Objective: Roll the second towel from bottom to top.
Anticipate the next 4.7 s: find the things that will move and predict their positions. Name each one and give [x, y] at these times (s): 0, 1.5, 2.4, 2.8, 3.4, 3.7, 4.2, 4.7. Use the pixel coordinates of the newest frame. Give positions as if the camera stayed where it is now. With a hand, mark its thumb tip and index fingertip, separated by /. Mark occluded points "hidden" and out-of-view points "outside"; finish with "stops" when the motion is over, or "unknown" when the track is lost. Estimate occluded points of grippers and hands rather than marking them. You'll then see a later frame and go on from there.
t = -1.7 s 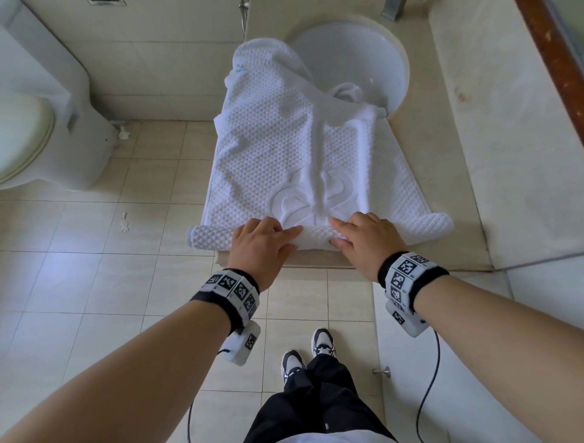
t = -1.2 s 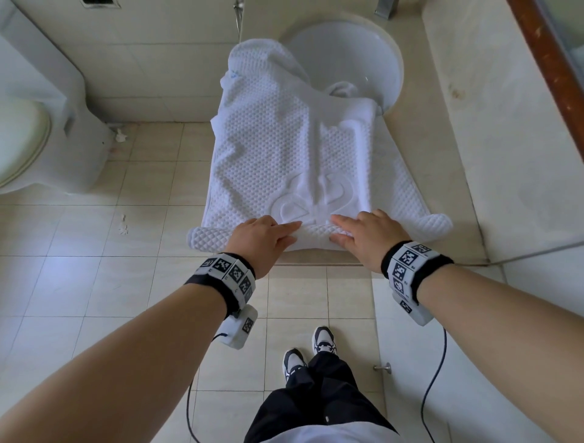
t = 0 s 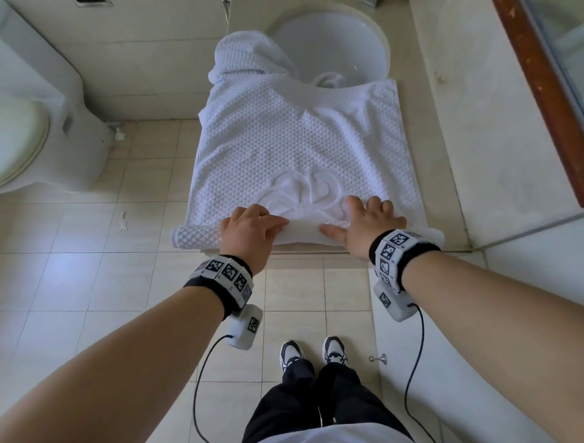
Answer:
white textured towel: [306, 172] [302, 159] [303, 150] [303, 150] [309, 164] [315, 180] [314, 178] [313, 171]
left hand: [279, 224]/[285, 221] [278, 217]/[280, 201] [281, 205]/[281, 182] [279, 205]/[281, 183] [282, 220]/[282, 196] [289, 240]/[289, 215] [290, 224]/[289, 203] [293, 206]/[288, 181]
right hand: [323, 226]/[349, 209] [314, 208]/[314, 198] [312, 202]/[311, 186] [314, 203]/[313, 183] [330, 230]/[329, 205] [337, 243]/[333, 216] [334, 224]/[327, 209] [333, 212]/[335, 192]

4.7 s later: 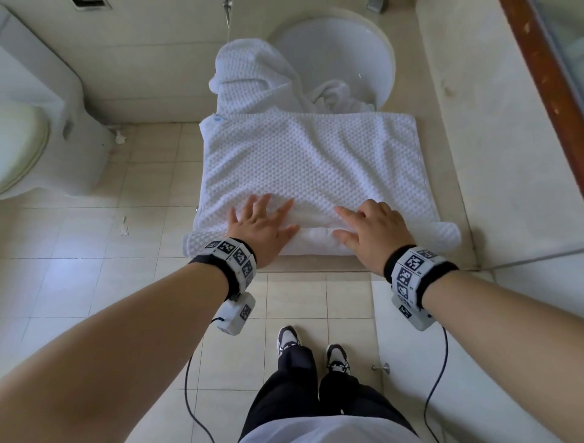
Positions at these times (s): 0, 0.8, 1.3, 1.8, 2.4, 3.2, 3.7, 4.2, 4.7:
white textured towel: [316, 187] [313, 182] [316, 178] [316, 176] [319, 179] [325, 203] [323, 193] stops
left hand: [296, 224]/[290, 197] [294, 235]/[293, 205] [297, 208]/[294, 187] [296, 200]/[292, 183] [300, 229]/[298, 196] [309, 247]/[305, 220] [310, 214]/[300, 194] [310, 198]/[302, 178] [307, 240]/[300, 204]
right hand: [337, 231]/[338, 208] [324, 234]/[330, 206] [326, 212]/[335, 193] [338, 241]/[344, 210] [336, 227]/[340, 201] [337, 241]/[337, 213] [333, 214]/[340, 184] [337, 234]/[345, 208] [332, 230]/[341, 195]

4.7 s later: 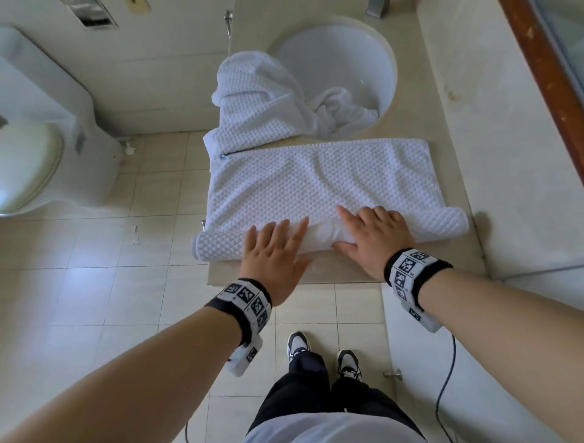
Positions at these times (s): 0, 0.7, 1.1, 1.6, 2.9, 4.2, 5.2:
white textured towel: [327, 203] [331, 224] [331, 223] [329, 213] [329, 229] [327, 224] [331, 244]
left hand: [310, 254]/[303, 218] [311, 266]/[301, 247] [314, 245]/[302, 220] [312, 219]/[302, 198] [310, 254]/[298, 225] [306, 206]/[296, 185] [311, 267]/[298, 233]
right hand: [336, 243]/[344, 206] [347, 248]/[350, 227] [348, 233]/[346, 214] [347, 231]/[356, 210] [355, 243]/[363, 224] [343, 248]/[359, 223] [342, 252]/[357, 235]

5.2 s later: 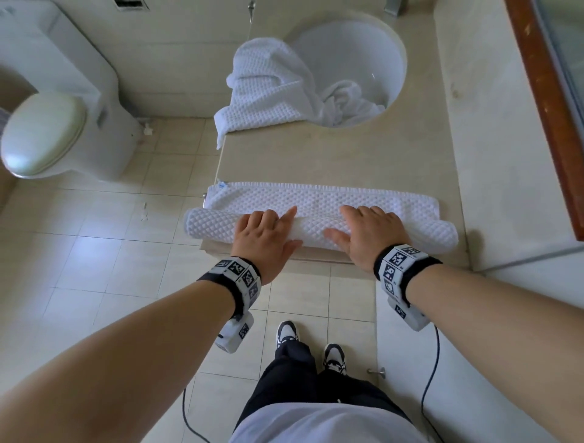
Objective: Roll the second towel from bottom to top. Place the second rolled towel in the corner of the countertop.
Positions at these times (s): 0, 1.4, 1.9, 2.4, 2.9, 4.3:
white textured towel: [319, 221] [321, 206] [321, 203] [318, 225] [317, 218] [149, 72]
left hand: [298, 240]/[290, 208] [304, 181]/[297, 170] [302, 212]/[288, 173] [298, 228]/[286, 196] [300, 213]/[287, 191] [114, 67]/[142, 47]
right hand: [328, 228]/[346, 217] [336, 208]/[358, 198] [334, 209]/[357, 189] [334, 233]/[356, 199] [332, 219]/[351, 197] [167, 79]/[166, 48]

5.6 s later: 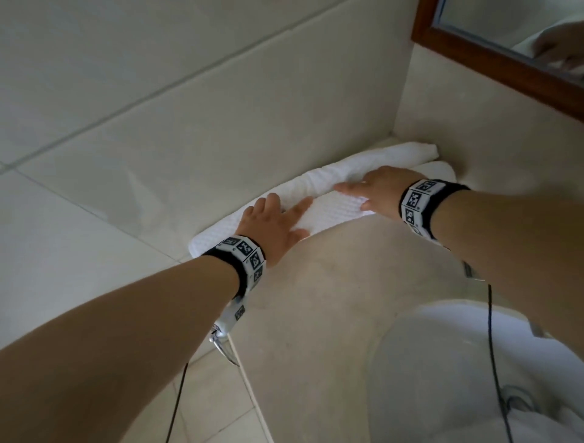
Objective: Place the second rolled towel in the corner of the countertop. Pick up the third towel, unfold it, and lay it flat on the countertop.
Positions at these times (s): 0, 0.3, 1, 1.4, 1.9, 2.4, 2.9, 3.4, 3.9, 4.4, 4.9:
white textured towel: [333, 208] [332, 215] [310, 243] stops
white textured towel: [520, 429] [520, 429] [520, 429] outside outside outside outside outside outside hidden hidden
left hand: [306, 229]/[306, 195] [295, 242]/[296, 202] outside/[335, 435] outside outside outside outside unknown
right hand: [358, 202]/[335, 182] [352, 221]/[347, 178] outside outside outside unknown

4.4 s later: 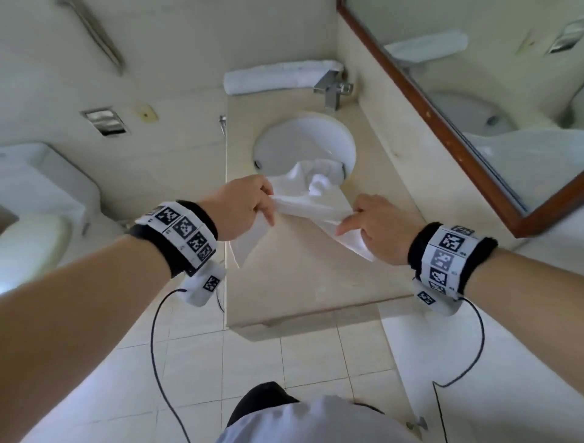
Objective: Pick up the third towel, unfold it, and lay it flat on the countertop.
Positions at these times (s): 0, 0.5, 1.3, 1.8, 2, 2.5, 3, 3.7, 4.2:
white textured towel: [303, 201] [281, 138] [218, 32] [182, 9] [200, 23] outside outside [236, 169] [281, 222]
left hand: [254, 205]/[272, 217] [205, 129]/[231, 137] outside outside outside outside outside [165, 187]/[176, 172] [221, 314]/[223, 292]
right hand: [363, 223]/[334, 231] [335, 108]/[307, 92] outside outside outside outside outside [318, 163]/[299, 157] [384, 255]/[380, 256]

